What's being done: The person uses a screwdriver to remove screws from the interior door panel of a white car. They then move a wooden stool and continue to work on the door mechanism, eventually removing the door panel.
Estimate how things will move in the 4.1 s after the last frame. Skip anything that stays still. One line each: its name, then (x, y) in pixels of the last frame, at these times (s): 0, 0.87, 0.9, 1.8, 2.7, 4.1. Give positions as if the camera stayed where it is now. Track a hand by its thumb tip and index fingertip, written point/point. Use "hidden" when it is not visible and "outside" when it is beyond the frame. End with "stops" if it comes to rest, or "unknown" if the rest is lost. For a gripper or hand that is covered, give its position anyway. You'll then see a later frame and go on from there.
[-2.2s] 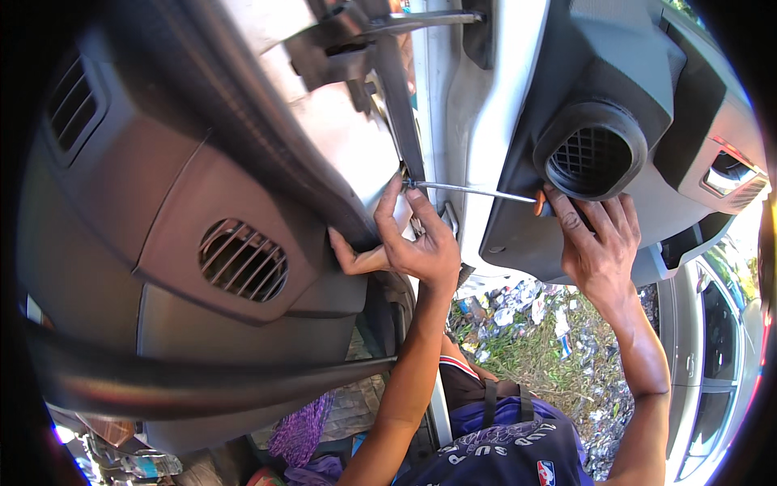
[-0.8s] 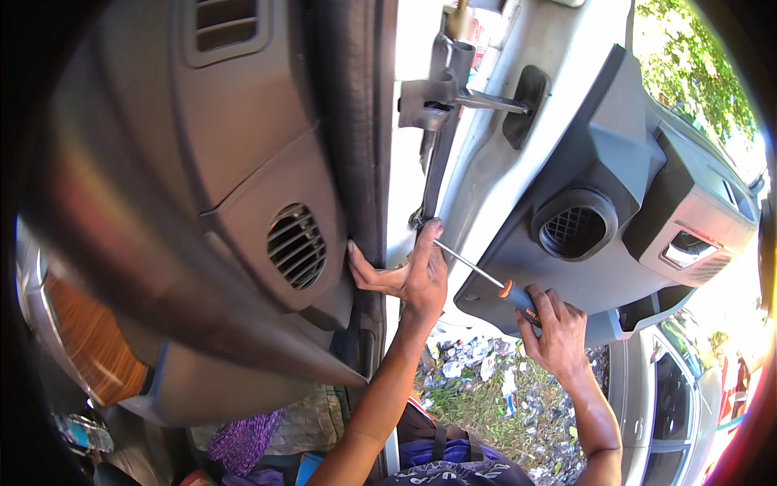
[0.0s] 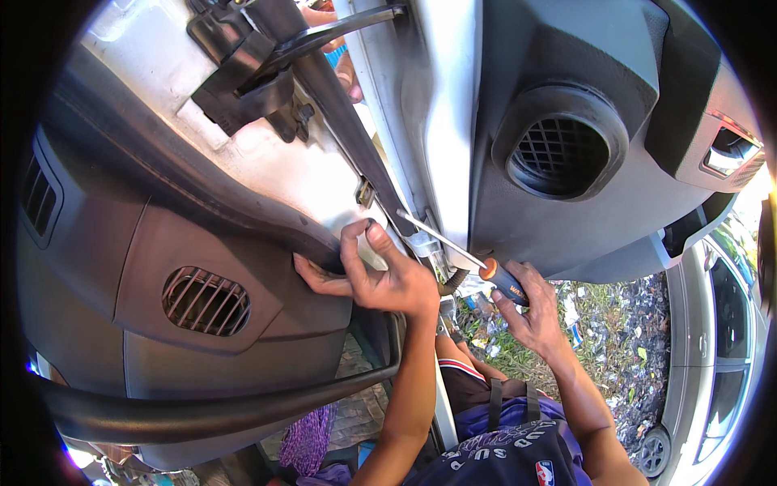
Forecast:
screwdriver with gray and orange handle: (484, 266) (491, 261) (491, 261) (490, 274) (515, 203) (504, 201)
small metal screw: (370, 222) (371, 269) (370, 268) (374, 260) (393, 186) (379, 191)
left hand: (377, 223)/(362, 224) (362, 282)/(359, 267) (362, 282)/(359, 266) (364, 271)/(366, 254) (385, 198)/(392, 184) (356, 209)/(390, 172)
right hand: (497, 294)/(503, 265) (513, 272)/(510, 245) (513, 273)/(511, 244) (509, 289)/(495, 251) (533, 218)/(515, 185) (537, 210)/(506, 194)

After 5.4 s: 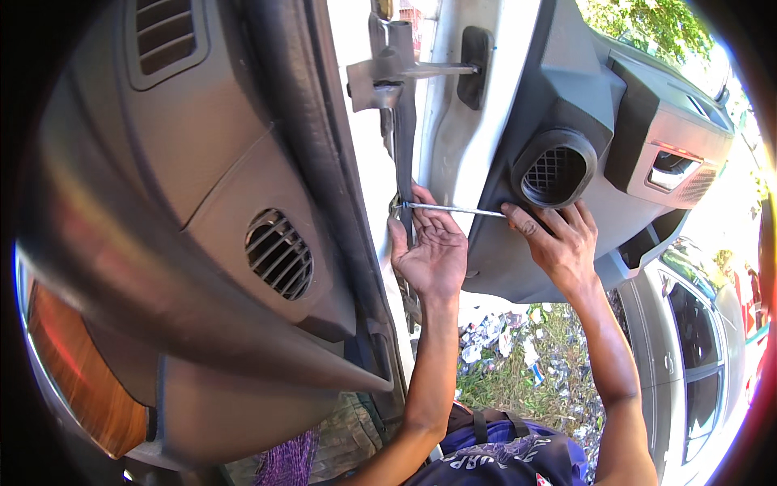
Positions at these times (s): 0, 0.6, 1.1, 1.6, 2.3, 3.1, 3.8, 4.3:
screwdriver with gray and orange handle: (500, 215) (506, 222) (506, 220) (501, 234) (503, 227) (493, 223) (498, 223) (500, 224)
left hand: (387, 216)/(398, 190) (387, 218)/(401, 187) (387, 218)/(399, 187) (388, 224)/(403, 186) (448, 220)/(447, 203) (441, 220)/(446, 210) (441, 215)/(447, 205) (443, 213)/(452, 206)
right hand: (524, 226)/(509, 208) (521, 247)/(509, 213) (524, 235)/(534, 213) (516, 232)/(512, 241) (543, 249)/(546, 227) (551, 214)/(542, 239) (552, 240)/(558, 214) (554, 250)/(568, 214)

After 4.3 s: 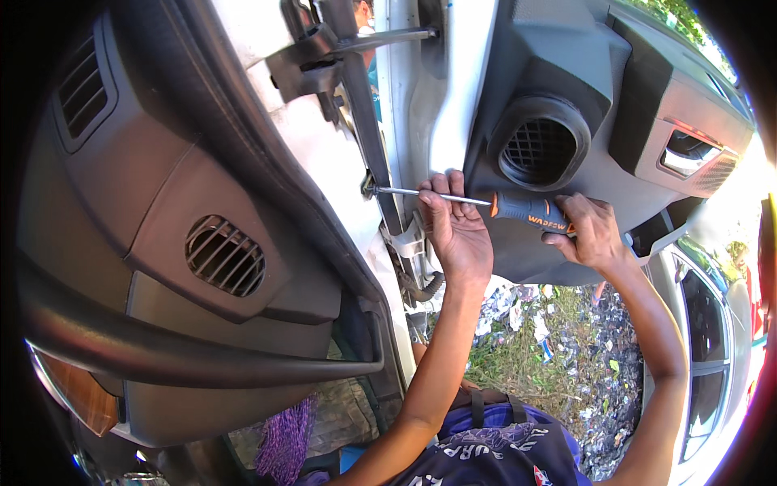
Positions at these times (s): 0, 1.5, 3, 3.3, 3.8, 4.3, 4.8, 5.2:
screwdriver with gray and orange handle: (486, 203) (485, 207) (494, 214) (490, 212) (499, 218) (524, 218) (520, 234) (541, 250)
small metal screw: hidden hidden hidden hidden hidden (399, 192) (414, 189) (405, 183)
left hand: (418, 194)/(430, 185) (428, 201)/(430, 171) (456, 205)/(459, 178) (456, 355)/(463, 338) (383, 409)/(386, 401) (395, 204)/(395, 180) (403, 197)/(404, 182) (390, 196)/(399, 176)
right hand: (546, 234)/(563, 194) (531, 233)/(539, 200) (522, 241)/(519, 213) (518, 232)/(514, 208) (521, 243)/(521, 218) (535, 246)/(540, 218) (539, 262)/(543, 229) (568, 283)/(575, 237)

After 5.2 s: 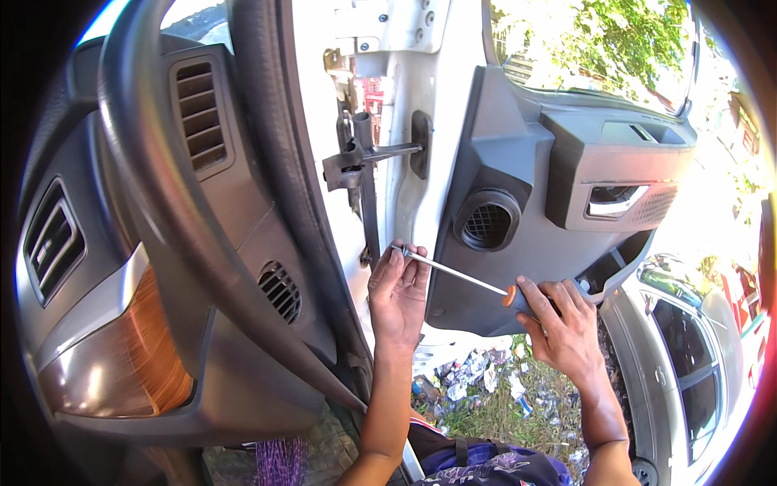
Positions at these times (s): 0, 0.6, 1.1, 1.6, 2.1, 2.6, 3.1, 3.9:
screwdriver with gray and orange handle: (503, 293) (506, 121) (503, 104) (502, 92) (500, 87) (508, 80) (507, 87) (493, 90)
small metal screw: (402, 250) (360, 63) (350, 62) (344, 62) (341, 58) (345, 56) (349, 57) (342, 61)
left hand: (391, 260)/(397, 245) (356, 80)/(376, 60) (356, 75)/(364, 58) (374, 84)/(363, 51) (405, 72)/(407, 48) (408, 67)/(412, 54) (422, 69)/(436, 58) (406, 69)/(434, 66)
right hand: (527, 316)/(526, 279) (547, 170)/(551, 130) (545, 145)/(547, 109) (548, 120)/(545, 95) (555, 134)/(567, 84) (579, 132)/(586, 83) (569, 136)/(592, 86) (566, 122)/(575, 99)

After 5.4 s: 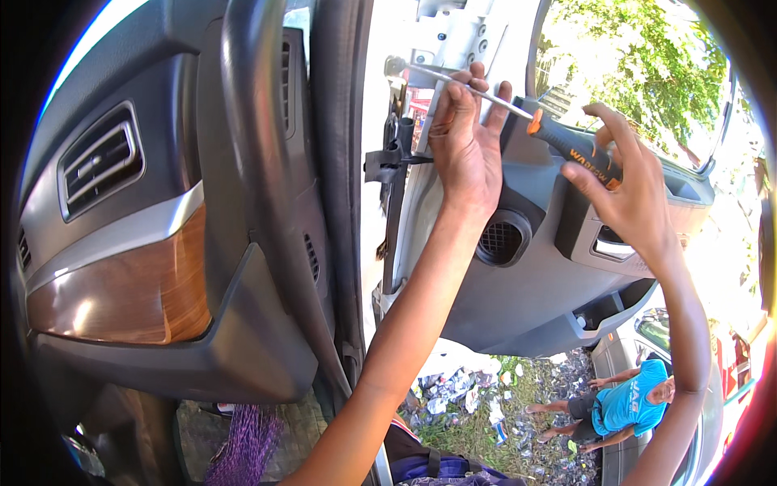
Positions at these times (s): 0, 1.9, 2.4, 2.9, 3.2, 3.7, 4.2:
screwdriver with gray and orange handle: (529, 118) (549, 123) (544, 126) (528, 128) (605, 184) (531, 390) (537, 422)
small metal screw: (402, 64) (400, 72) (405, 69) (414, 67) (455, 70) hidden hidden
left hand: (456, 88)/(477, 84) (434, 85)/(454, 61) (432, 86)/(453, 55) (428, 85)/(447, 57) (348, 362)/(348, 297) (260, 223)/(263, 257) outside
right hand: (572, 162)/(586, 122) (585, 141)/(580, 113) (573, 115)/(560, 165) (555, 125)/(543, 172) (633, 211)/(616, 194) (542, 393)/(537, 389) (540, 423)/(544, 426)

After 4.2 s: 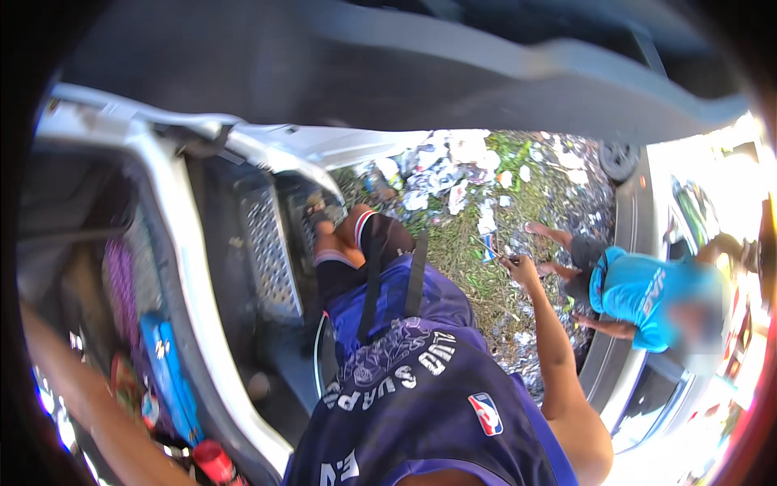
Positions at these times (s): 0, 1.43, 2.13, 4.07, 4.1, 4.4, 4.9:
screwdriver with gray and orange handle: (501, 256) hidden hidden hidden hidden (489, 16) outside
white vehicle door with gray inner panel: (425, 67) (525, 40) (567, 80) (346, 194) stops
left hand: (77, 346)/(81, 338) (550, 124)/(556, 116) (586, 139)/(587, 129) (390, 17)/(377, 21) (394, 9)/(383, 13) (394, 4)/(387, 8) (319, 29)/(314, 37)
right hand: (503, 260)/(512, 265) (531, 280)/(527, 289) (567, 220)/(565, 225) (556, 114)/(560, 119) (551, 109)/(555, 114) (494, 18)/(496, 20) outside

